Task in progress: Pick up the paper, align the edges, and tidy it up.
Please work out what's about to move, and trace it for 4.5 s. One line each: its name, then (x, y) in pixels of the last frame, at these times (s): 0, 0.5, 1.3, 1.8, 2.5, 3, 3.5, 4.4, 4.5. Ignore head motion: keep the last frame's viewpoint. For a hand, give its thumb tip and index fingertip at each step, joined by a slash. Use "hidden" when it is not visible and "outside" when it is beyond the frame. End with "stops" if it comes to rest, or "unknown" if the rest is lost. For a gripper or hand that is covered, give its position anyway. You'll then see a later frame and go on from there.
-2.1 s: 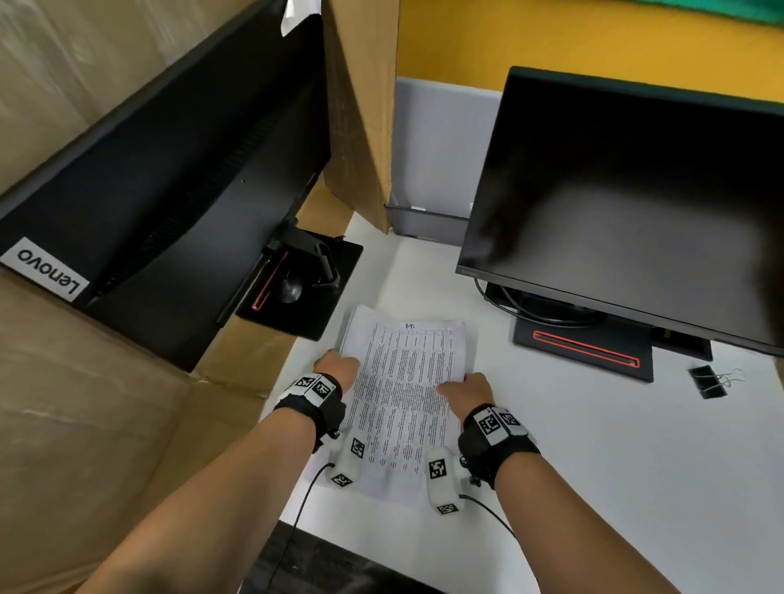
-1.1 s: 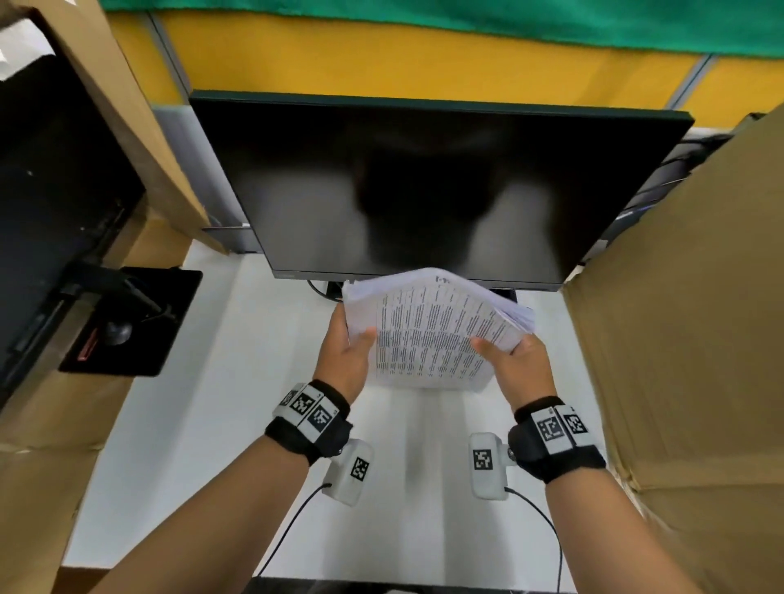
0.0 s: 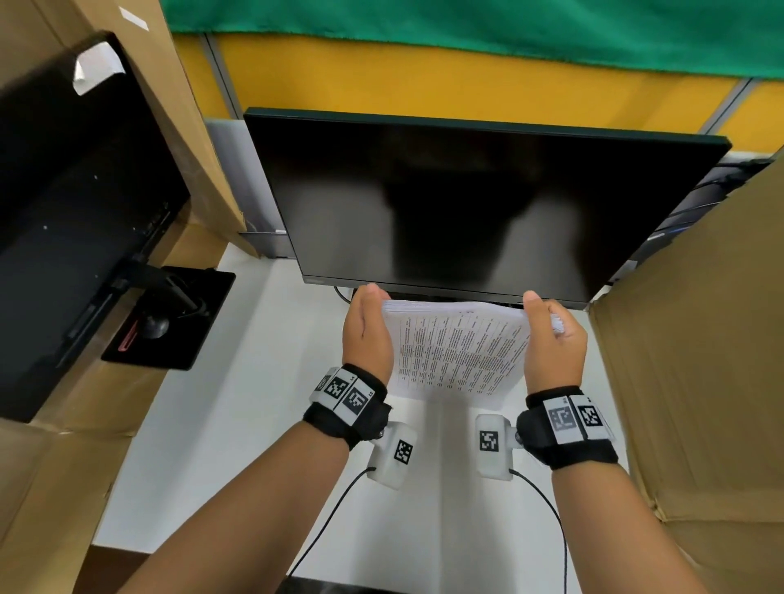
left hand: (369, 288)/(388, 310) (420, 323)/(399, 302) (396, 300)/(390, 301) (398, 310)/(391, 304) (389, 288)/(391, 302) (382, 284)/(386, 308) (394, 285)/(394, 300) (421, 313)/(397, 295) (418, 307)/(399, 296)
right hand: (531, 292)/(530, 332) (539, 284)/(540, 328) (496, 315)/(521, 316) (490, 314)/(496, 310) (505, 293)/(496, 313) (519, 289)/(509, 326) (509, 300)/(498, 322) (498, 320)/(495, 313) (493, 321)/(494, 312)

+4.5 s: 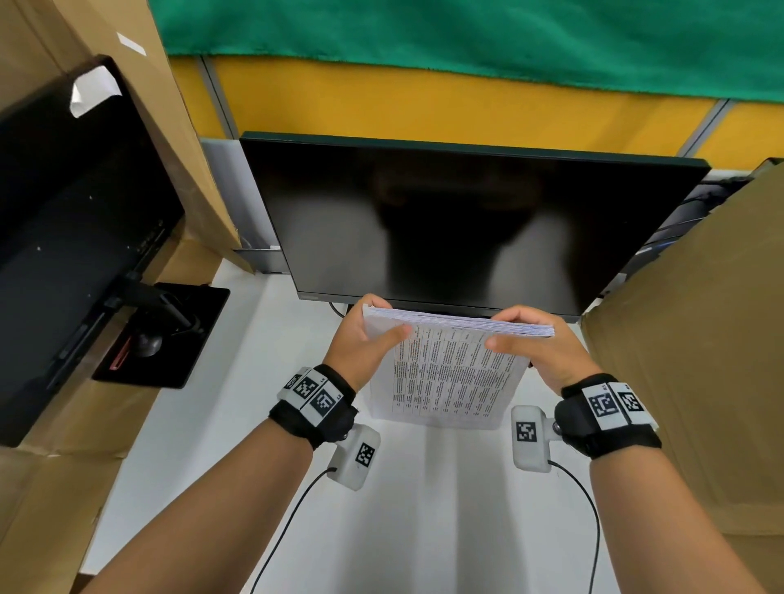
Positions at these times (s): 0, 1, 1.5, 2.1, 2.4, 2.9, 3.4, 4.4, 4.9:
stack of printed paper: (447, 369) (430, 468) (429, 460) (448, 332) (438, 344) (443, 330) (446, 340) (436, 466) (434, 465)
left hand: (412, 325)/(394, 315) (399, 386)/(386, 386) (398, 380)/(392, 373) (402, 300)/(389, 301) (395, 311)/(381, 308) (397, 300)/(384, 302) (406, 300)/(391, 301) (400, 388)/(392, 379) (397, 386)/(395, 373)
right hand: (487, 339)/(488, 329) (446, 385)/(460, 384) (462, 377)/(464, 370) (499, 321)/(498, 313) (483, 332)/(482, 320) (491, 325)/(489, 316) (494, 317)/(485, 306) (463, 396)/(466, 380) (470, 385)/(461, 375)

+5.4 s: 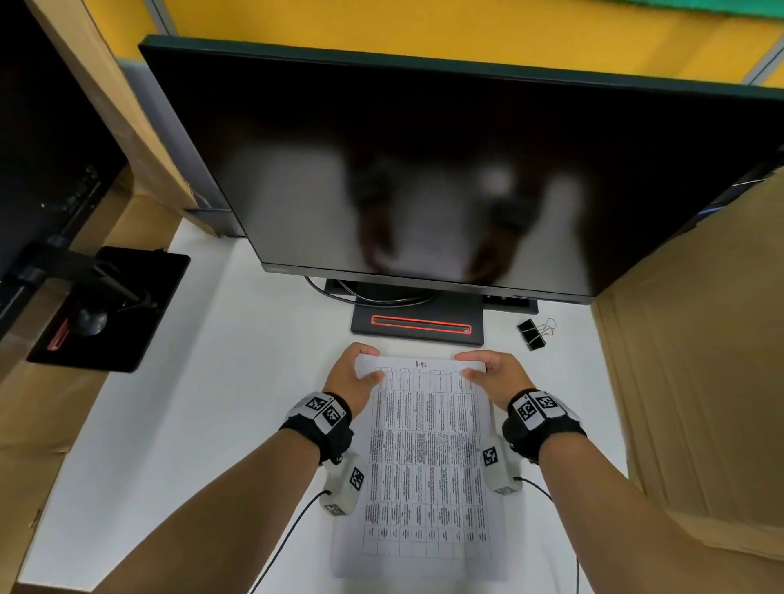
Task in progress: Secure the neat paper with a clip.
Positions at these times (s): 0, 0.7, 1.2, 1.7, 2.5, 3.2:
black binder clip: (532, 334) (527, 337) (429, 388) (425, 386) (420, 389) (434, 347)
right hand: (465, 373)/(454, 360) (536, 329)/(536, 336) (433, 379)/(444, 382) (414, 366)/(430, 352) (422, 392)/(425, 358) (437, 340)/(440, 327)

